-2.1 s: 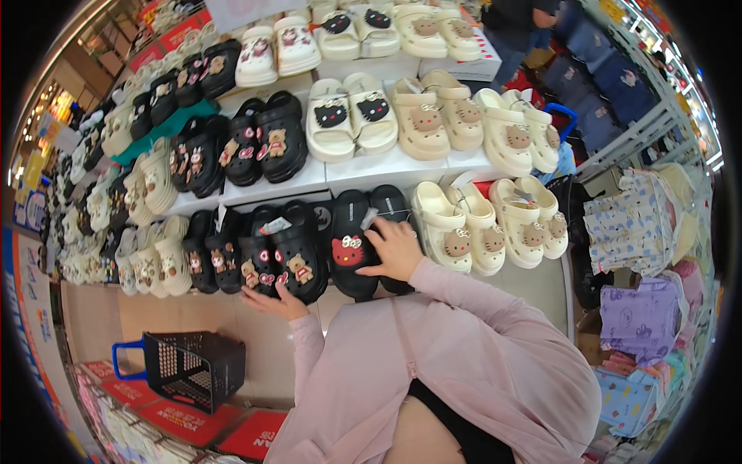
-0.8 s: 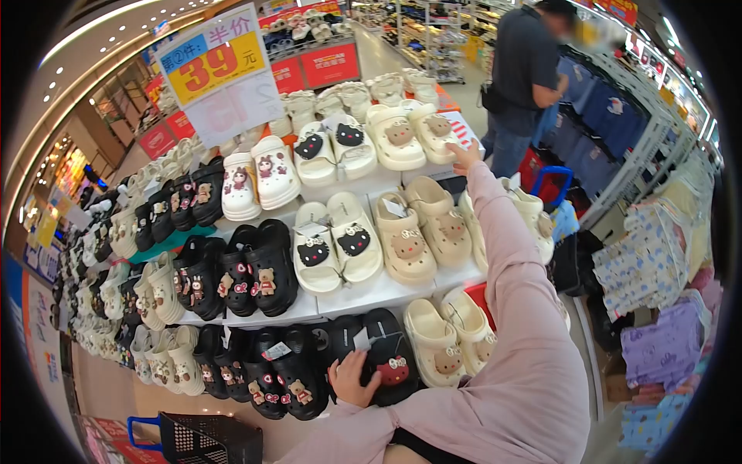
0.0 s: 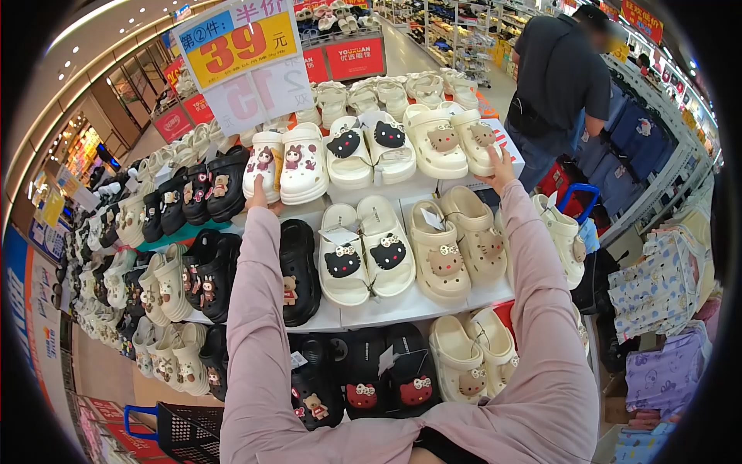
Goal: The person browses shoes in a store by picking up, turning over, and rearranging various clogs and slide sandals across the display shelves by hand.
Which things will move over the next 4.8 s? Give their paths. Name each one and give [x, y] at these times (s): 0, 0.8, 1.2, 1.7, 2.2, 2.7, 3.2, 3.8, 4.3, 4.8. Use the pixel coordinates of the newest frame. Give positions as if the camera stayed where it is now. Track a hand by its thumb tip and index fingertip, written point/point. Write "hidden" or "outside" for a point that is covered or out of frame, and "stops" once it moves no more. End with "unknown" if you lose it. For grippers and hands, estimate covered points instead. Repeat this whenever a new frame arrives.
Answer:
left hand: [257, 175]/[261, 185] [263, 185]/[275, 184] [179, 336]/[189, 308] [212, 421]/[218, 393] [349, 445]/[359, 423] [308, 437]/[307, 408] [464, 223]/[450, 206] [484, 178]/[498, 135] [481, 177]/[496, 126] [481, 149]/[485, 118]
right hand: [489, 145]/[496, 146] [476, 157]/[505, 162] [595, 303]/[614, 295] [565, 342]/[581, 317] [567, 339]/[575, 321] [599, 275]/[604, 251] [542, 179]/[546, 175] [511, 151]/[514, 161] [508, 151]/[505, 160] [513, 148]/[512, 158]

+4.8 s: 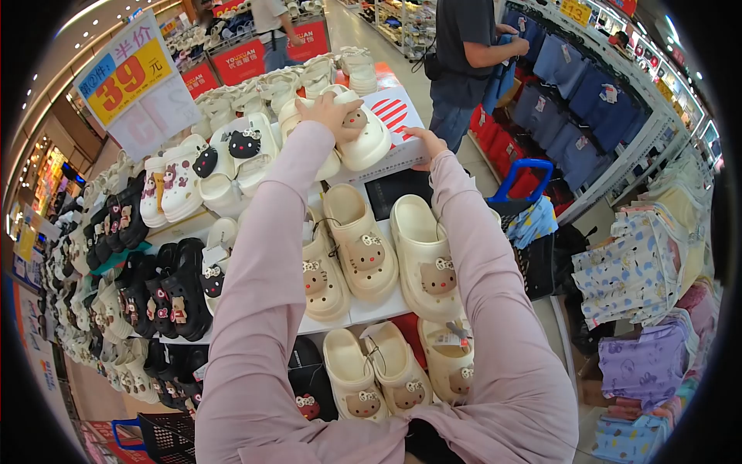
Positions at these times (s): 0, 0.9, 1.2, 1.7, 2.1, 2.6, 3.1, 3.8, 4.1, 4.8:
white shoebox with red stripes: [394, 125] [408, 127] stops
left hand: [353, 139]/[360, 100] [201, 198]/[203, 199] [203, 193]/[213, 196] [213, 192]/[216, 192] [211, 198]/[216, 200] [163, 249]/[181, 239] [354, 345]/[352, 328] [379, 340]/[351, 321] [374, 340]/[346, 319] [364, 332]/[346, 308]
right hand: [406, 129]/[416, 140] [420, 128]/[430, 136] [421, 130]/[434, 136] [421, 130]/[435, 137] [419, 131]/[436, 138] [492, 163]/[501, 166] [498, 226]/[479, 231] [482, 223]/[464, 228] [483, 222]/[464, 228] [493, 222]/[475, 225]

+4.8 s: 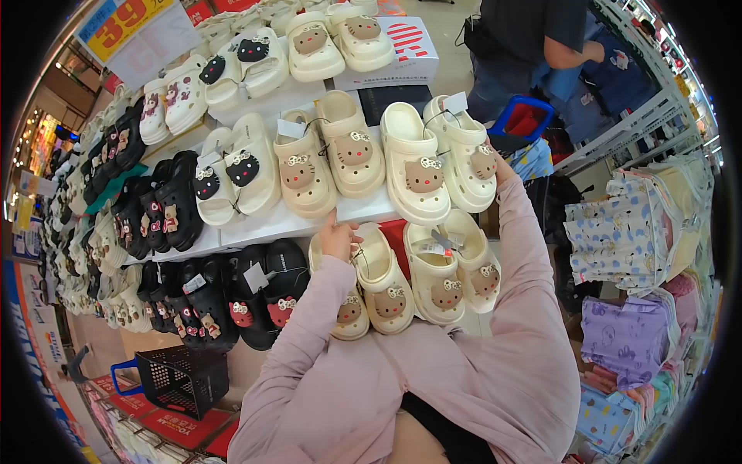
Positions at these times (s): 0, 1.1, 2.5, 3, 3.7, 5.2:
pair of beige clogs with cat faces: [328, 154] [332, 155] [331, 167] stops
pair of cream clogs with cat faces and white tag: [438, 159] [438, 160] [436, 160] [431, 162] [419, 144] [419, 140]
left hand: [348, 230]/[333, 209] [357, 135]/[335, 124] [333, 183]/[318, 159] [303, 206]/[292, 187] [294, 215]/[284, 198] [261, 356]/[246, 345]
right hand: [484, 140]/[466, 142] [490, 137]/[470, 140] [448, 148]/[456, 131] [418, 163]/[426, 146] [420, 137]/[423, 104] [408, 311]/[425, 271]

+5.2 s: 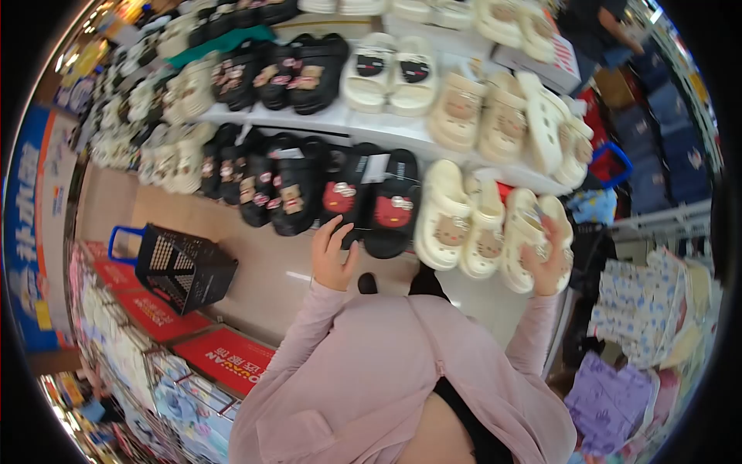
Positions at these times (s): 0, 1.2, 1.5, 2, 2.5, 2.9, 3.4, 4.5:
left hand: [353, 245]/[346, 224] [186, 230]/[180, 238] [162, 205]/[159, 215] [140, 176]/[135, 185] [138, 170]/[139, 176] [121, 161]/[120, 168] [128, 162]/[126, 166] [117, 158]/[117, 163]
right hand: [524, 247]/[549, 217] [213, 252]/[190, 226] [191, 228]/[178, 199] [162, 190]/[152, 167] [124, 173]/[120, 152] [131, 149]/[133, 134] [130, 149]/[135, 142] [119, 144]/[122, 136]

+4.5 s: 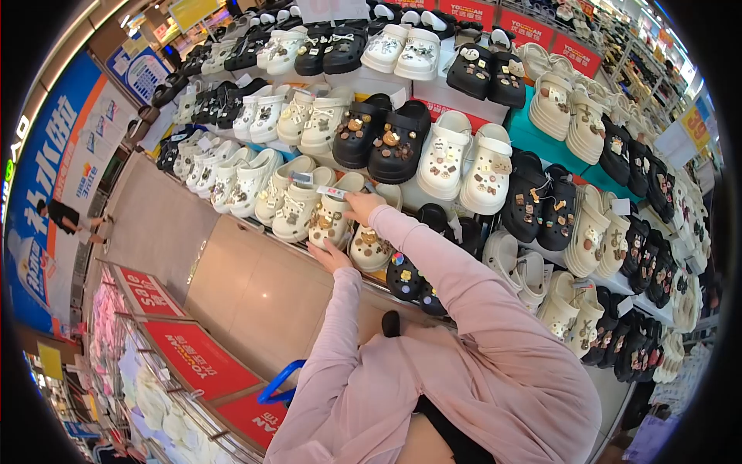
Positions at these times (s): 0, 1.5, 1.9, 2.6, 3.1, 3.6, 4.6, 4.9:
left hand: [324, 237]/[306, 242] [224, 196]/[219, 202] [221, 195]/[217, 206] [371, 264]/[339, 254] [448, 291]/[423, 271] [484, 299]/[462, 287] [573, 351]/[582, 330] [615, 356]/[622, 334]
right hand: [346, 215]/[350, 197] [341, 227]/[349, 207] [340, 227]/[349, 207] [417, 268]/[436, 235] [514, 333]/[539, 308] [564, 361]/[586, 344] [598, 384]/[616, 373] [639, 379]/[651, 377]

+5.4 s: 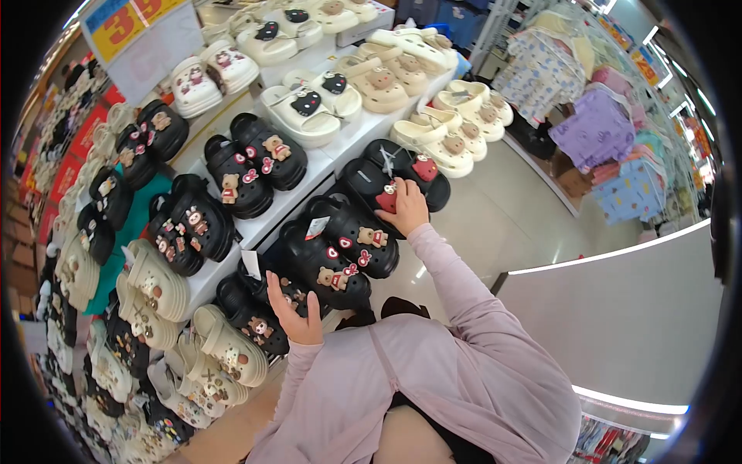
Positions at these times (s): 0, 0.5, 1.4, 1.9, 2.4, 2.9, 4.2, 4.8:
black shopping basket with blue handle: hidden [300, 456] [300, 456] [299, 446] [298, 443] [286, 456] outside outside
left hand: [309, 295]/[273, 275] [316, 354]/[279, 361] outside outside outside outside outside outside
right hand: [380, 211]/[397, 179] [381, 202]/[393, 178] [323, 228]/[337, 201] [183, 384]/[164, 370] [143, 372]/[128, 358] [119, 409]/[105, 399] unknown

